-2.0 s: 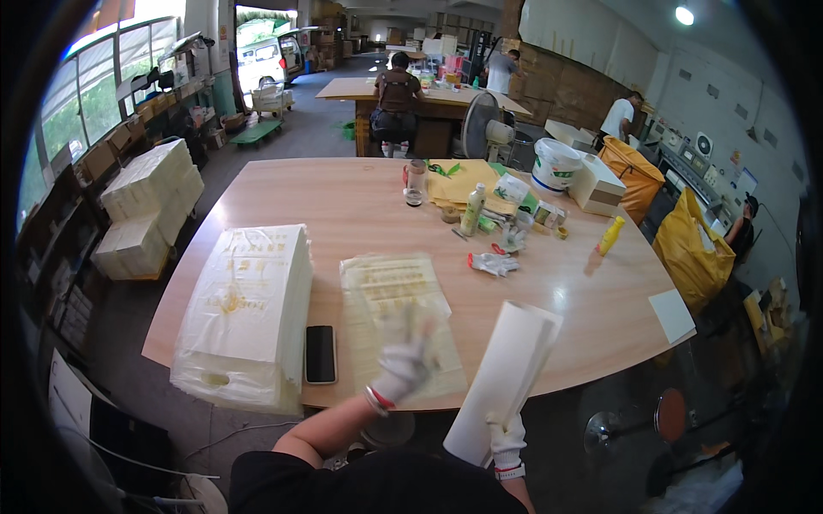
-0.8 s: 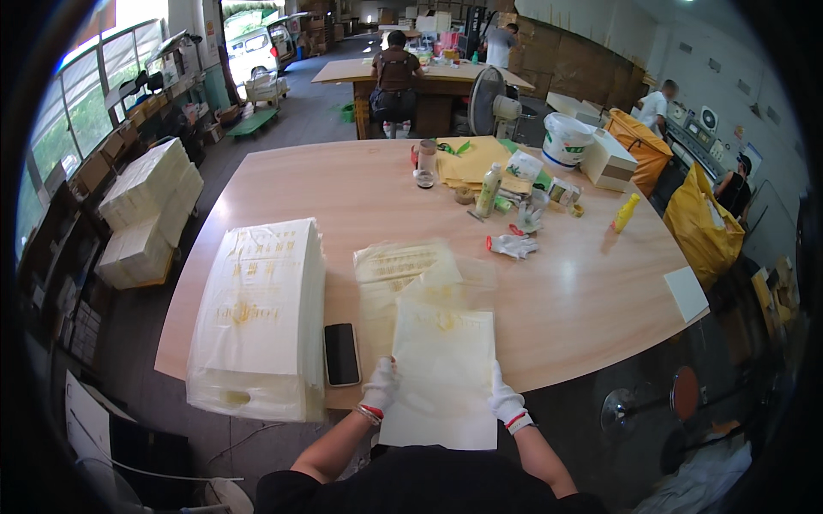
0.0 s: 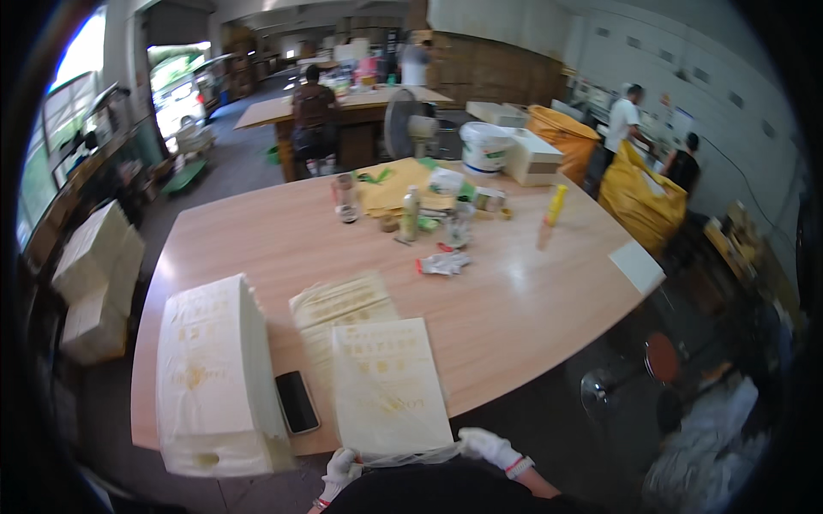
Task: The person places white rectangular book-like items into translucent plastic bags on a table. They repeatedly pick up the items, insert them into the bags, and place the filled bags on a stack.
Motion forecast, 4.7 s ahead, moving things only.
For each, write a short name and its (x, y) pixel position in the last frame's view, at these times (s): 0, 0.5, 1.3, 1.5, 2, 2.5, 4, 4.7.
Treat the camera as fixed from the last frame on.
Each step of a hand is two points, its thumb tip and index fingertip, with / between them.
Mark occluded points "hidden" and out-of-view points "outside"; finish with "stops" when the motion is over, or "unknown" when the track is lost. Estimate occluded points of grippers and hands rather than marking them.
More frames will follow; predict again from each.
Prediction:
white rectangular booklet: (390, 387) (240, 335) (215, 354) (208, 352) stops
translucent printed plastic bag: (390, 389) (239, 341) (214, 360) (206, 359) stops
left hand: (363, 462)/(360, 461) (192, 442)/(213, 446) (177, 411)/(170, 410) (155, 419)/(146, 409) (401, 435)/(393, 418) (365, 435)/(357, 419) (370, 435)/(365, 420) (368, 434)/(364, 419)
right hand: (468, 441)/(462, 433) (326, 409)/(311, 412) (267, 424)/(253, 408) (301, 405)/(310, 382) (472, 380)/(487, 367) (468, 378)/(481, 360) (476, 382)/(481, 368) (475, 380)/(481, 367)

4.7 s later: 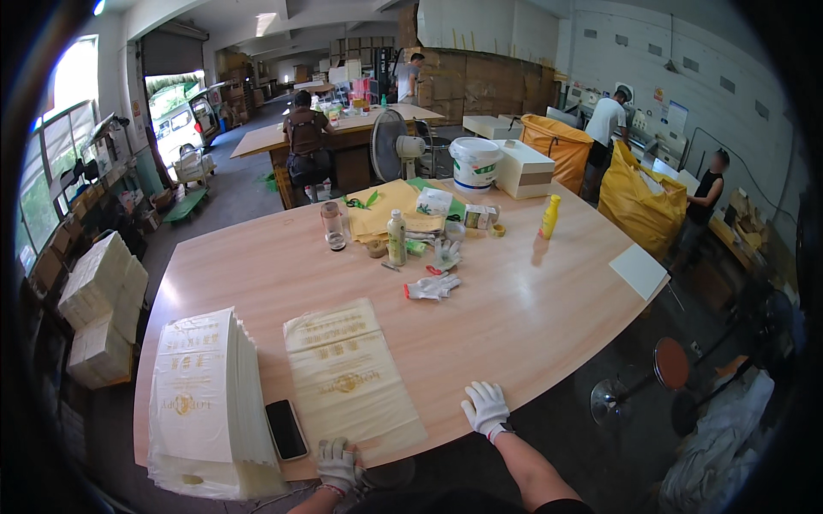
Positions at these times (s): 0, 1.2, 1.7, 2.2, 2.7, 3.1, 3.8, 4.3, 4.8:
pile of yellowish printed plastic bags: (348, 380) (348, 380) (348, 380) (348, 380) (348, 380) (348, 380) (348, 380) (347, 383) (410, 383)
left hand: (359, 462)/(353, 447) (360, 462)/(354, 448) (360, 463)/(354, 447) (358, 464)/(353, 448) (359, 464)/(352, 448) (359, 464)/(354, 449) (360, 460)/(355, 446) (362, 459)/(353, 446) (380, 423)/(357, 408)
right hand: (465, 403)/(471, 390) (468, 404)/(472, 389) (469, 404)/(472, 389) (468, 404)/(471, 389) (467, 404)/(471, 389) (468, 404)/(472, 390) (409, 418)/(424, 402) (402, 418)/(411, 414) (483, 393)/(491, 391)

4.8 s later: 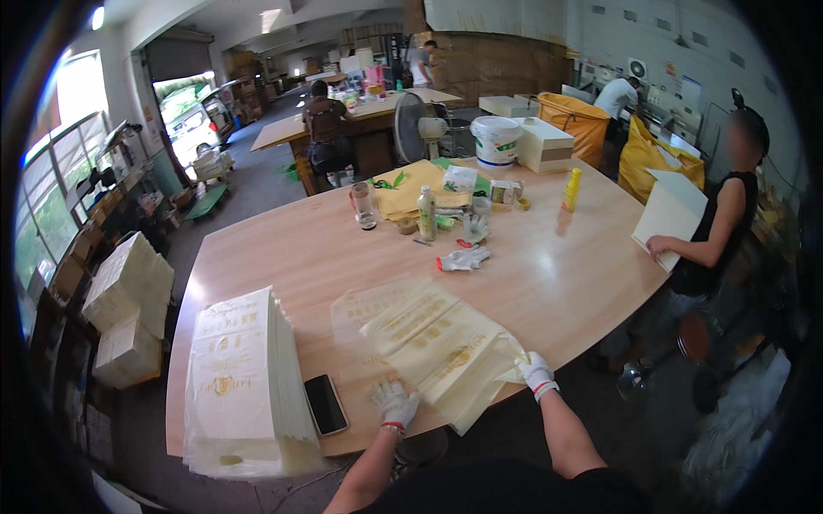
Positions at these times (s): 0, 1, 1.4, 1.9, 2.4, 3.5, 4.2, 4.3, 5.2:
pile of yellowish printed plastic bags: (446, 352) (480, 343) (530, 312) (554, 315) (550, 313) (554, 288) (566, 288) (565, 288) (547, 293)
translucent printed plastic bag: (383, 337) (388, 340) (409, 330) (543, 285) (560, 290) (551, 276) (568, 282) (566, 284) (547, 292)
left hand: (416, 395)/(393, 381) (421, 382)/(417, 381) (420, 331)/(427, 335) (579, 299)/(574, 302) (589, 317)/(580, 317) (575, 325)/(570, 320) (586, 346)/(580, 338) (589, 348)/(583, 338) (537, 334)/(520, 328)
right hand: (515, 362)/(523, 360) (549, 351)/(554, 350) (589, 313)/(589, 315) (603, 327)/(599, 330) (607, 334)/(603, 333) (604, 326)/(603, 317) (604, 307)/(595, 310) (601, 306)/(594, 307) (574, 285)/(571, 278)

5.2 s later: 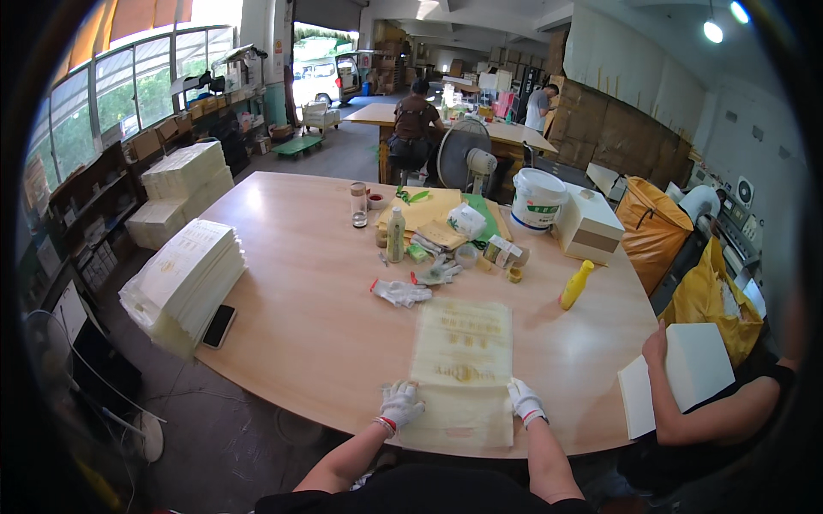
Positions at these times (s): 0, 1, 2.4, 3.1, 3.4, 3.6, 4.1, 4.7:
white work glove with red cuff: (401, 293) (401, 293) (464, 209) (452, 235) stops
stained work glove with red cuff: (437, 272) (437, 272) (450, 207) (431, 221) stops
left hand: (421, 403)/(413, 387) (381, 345)/(385, 325) (443, 222)/(445, 207) (397, 389)/(391, 369) (408, 381)/(399, 360) (388, 388)/(380, 371) (374, 415)/(368, 404) (344, 450)/(337, 434)
right hand: (509, 386)/(514, 377) (556, 411)/(553, 412) (543, 427)/(544, 427) (535, 403)/(537, 401) (502, 376)/(503, 373) (517, 388)/(517, 384) (554, 402)/(554, 397) (558, 414)/(560, 408)

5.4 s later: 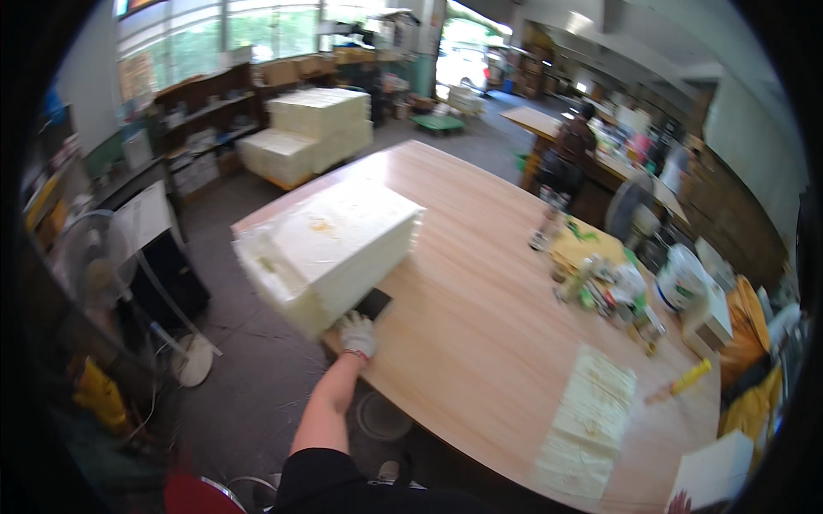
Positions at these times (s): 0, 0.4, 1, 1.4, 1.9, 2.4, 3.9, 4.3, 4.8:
black smartphone: (368, 308) (367, 304) (489, 355) (516, 300) (519, 287) stops
left hand: (372, 331)/(366, 317) (373, 313)/(370, 308) (481, 365)/(483, 353) (507, 322)/(507, 306) (482, 333)/(486, 318) (294, 499)/(292, 497) (236, 260)/(237, 266) (252, 227)/(253, 233) (308, 205)/(307, 210)
right hand: outside outside (485, 447)/(495, 435) (483, 447)/(493, 435) (478, 450)/(489, 436) (370, 412)/(367, 387) (289, 242)/(293, 242) (312, 240)/(317, 246) (349, 226)/(351, 234)

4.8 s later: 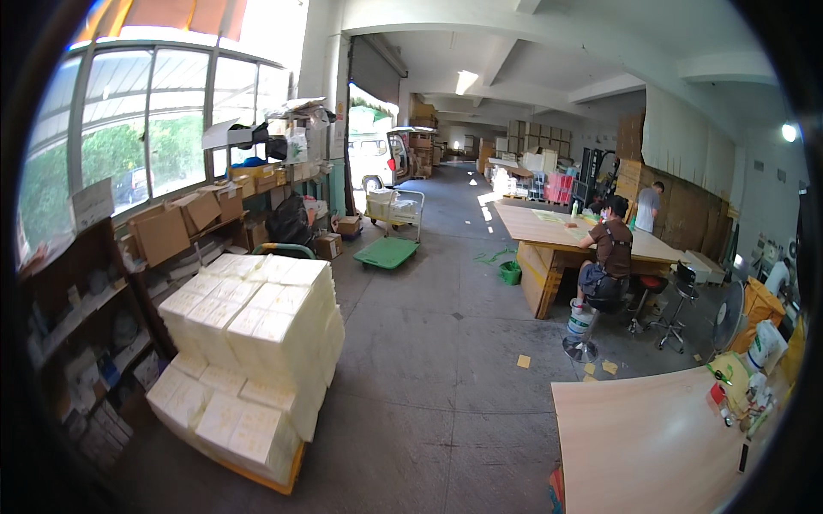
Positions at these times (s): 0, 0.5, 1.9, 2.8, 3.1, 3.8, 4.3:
yellow printed plastic bag: hidden hidden (539, 213) (539, 213) (539, 213) (542, 217) (550, 196)
left hand: outside (353, 442)/(356, 448) (414, 263)/(412, 264) (515, 218)/(515, 219) (538, 232)/(538, 233) (541, 236)/(543, 236) (549, 179)/(548, 180)
right hand: outside (471, 419)/(473, 426) (469, 267)/(469, 271) (511, 236)/(512, 237) stops

